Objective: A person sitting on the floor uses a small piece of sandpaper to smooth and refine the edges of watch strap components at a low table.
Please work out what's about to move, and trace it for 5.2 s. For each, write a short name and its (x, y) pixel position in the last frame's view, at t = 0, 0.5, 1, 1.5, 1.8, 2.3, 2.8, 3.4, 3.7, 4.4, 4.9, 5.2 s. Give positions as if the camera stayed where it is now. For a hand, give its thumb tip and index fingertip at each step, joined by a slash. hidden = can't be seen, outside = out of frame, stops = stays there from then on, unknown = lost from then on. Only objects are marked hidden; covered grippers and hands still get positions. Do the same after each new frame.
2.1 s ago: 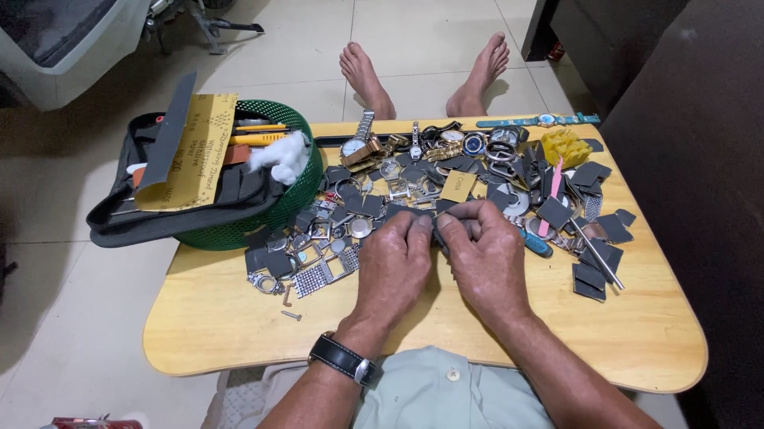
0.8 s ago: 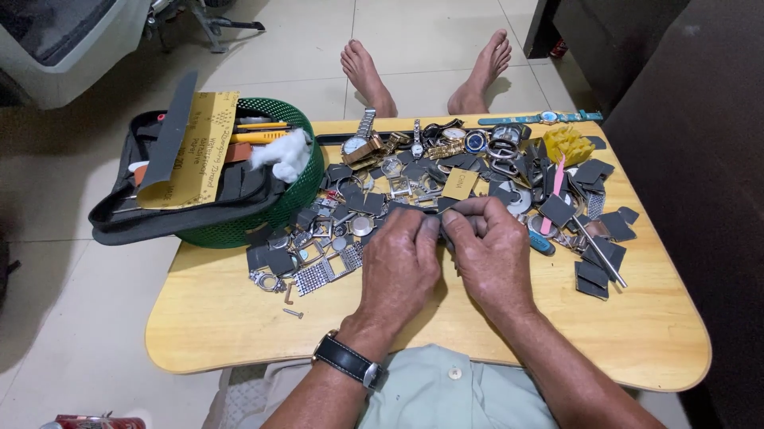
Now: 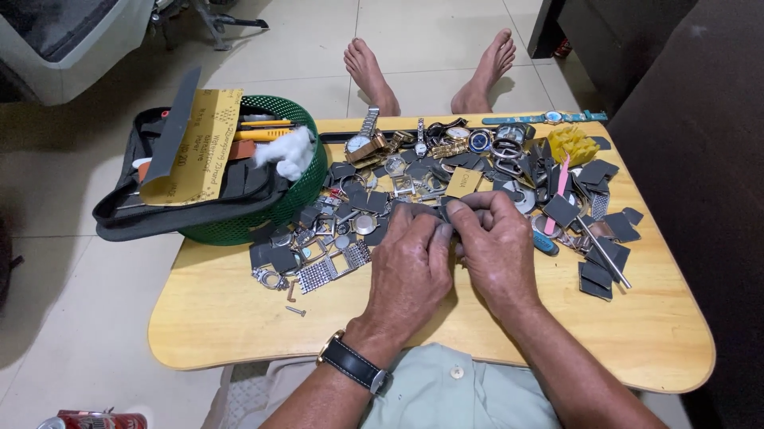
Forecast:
small dark gray sandpaper piece: (445, 211) (443, 214) (442, 226) (445, 227) (443, 227) (443, 229) (444, 229) (446, 223) (444, 230) (445, 233) (447, 234) (457, 217)
small metal watch strap component: (449, 224) (445, 221) (439, 214) (439, 215) (437, 213) (439, 215) (439, 216) (444, 221) (438, 215) (439, 215) (441, 216) (433, 212)
left hand: (441, 225)/(450, 239) (437, 224)/(444, 238) (430, 218)/(438, 232) (431, 217)/(439, 233) (429, 217)/(437, 232) (429, 220)/(436, 237) (432, 220)/(439, 238) (436, 224)/(443, 244) (427, 218)/(436, 234) (429, 217)/(436, 235) (431, 219)/(438, 239) (417, 211)/(431, 234)
right hand: (453, 207)/(458, 205) (452, 210)/(458, 201) (452, 213)/(454, 207) (453, 213)/(453, 209) (453, 214)/(452, 209) (452, 215)/(453, 209) (452, 215)/(452, 210) (454, 214)/(452, 208) (452, 215)/(452, 211) (455, 218)/(452, 208) (455, 217)/(452, 211) (471, 210)/(470, 199)

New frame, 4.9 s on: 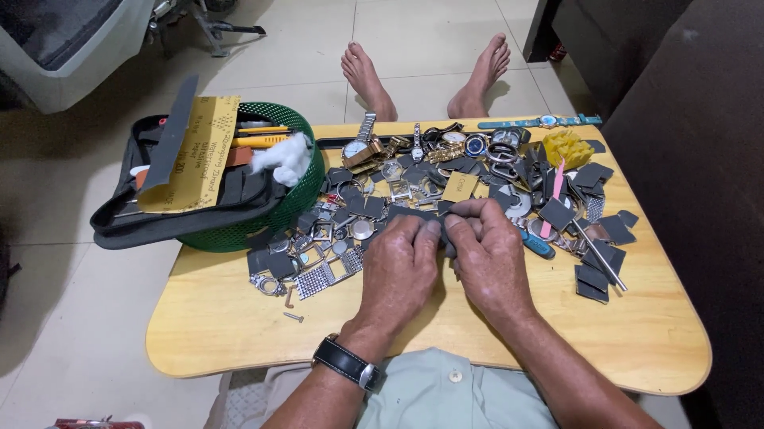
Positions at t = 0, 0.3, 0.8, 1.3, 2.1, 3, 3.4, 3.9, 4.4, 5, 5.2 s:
small dark gray sandpaper piece: (445, 238) (455, 221) (442, 240) (443, 240) (442, 239) (438, 232) (440, 236) (442, 240) (444, 239) (438, 240) (444, 240)
left hand: (429, 224)/(436, 243) (415, 216)/(430, 238) (425, 222)/(432, 244) (426, 223)/(435, 245) (426, 224)/(435, 244) (420, 215)/(432, 237) (427, 217)/(436, 240) (426, 220)/(437, 239) (429, 225)/(437, 242) (421, 220)/(432, 239) (429, 226)/(438, 244)
right hand: (453, 221)/(450, 215) (469, 214)/(468, 204) (449, 222)/(448, 214) (448, 221)/(448, 214) (451, 218)/(450, 211) (448, 222)/(447, 214) (451, 220)/(448, 211) (453, 221)/(450, 212) (453, 220)/(451, 212) (448, 226)/(445, 219) (455, 223)/(452, 214)

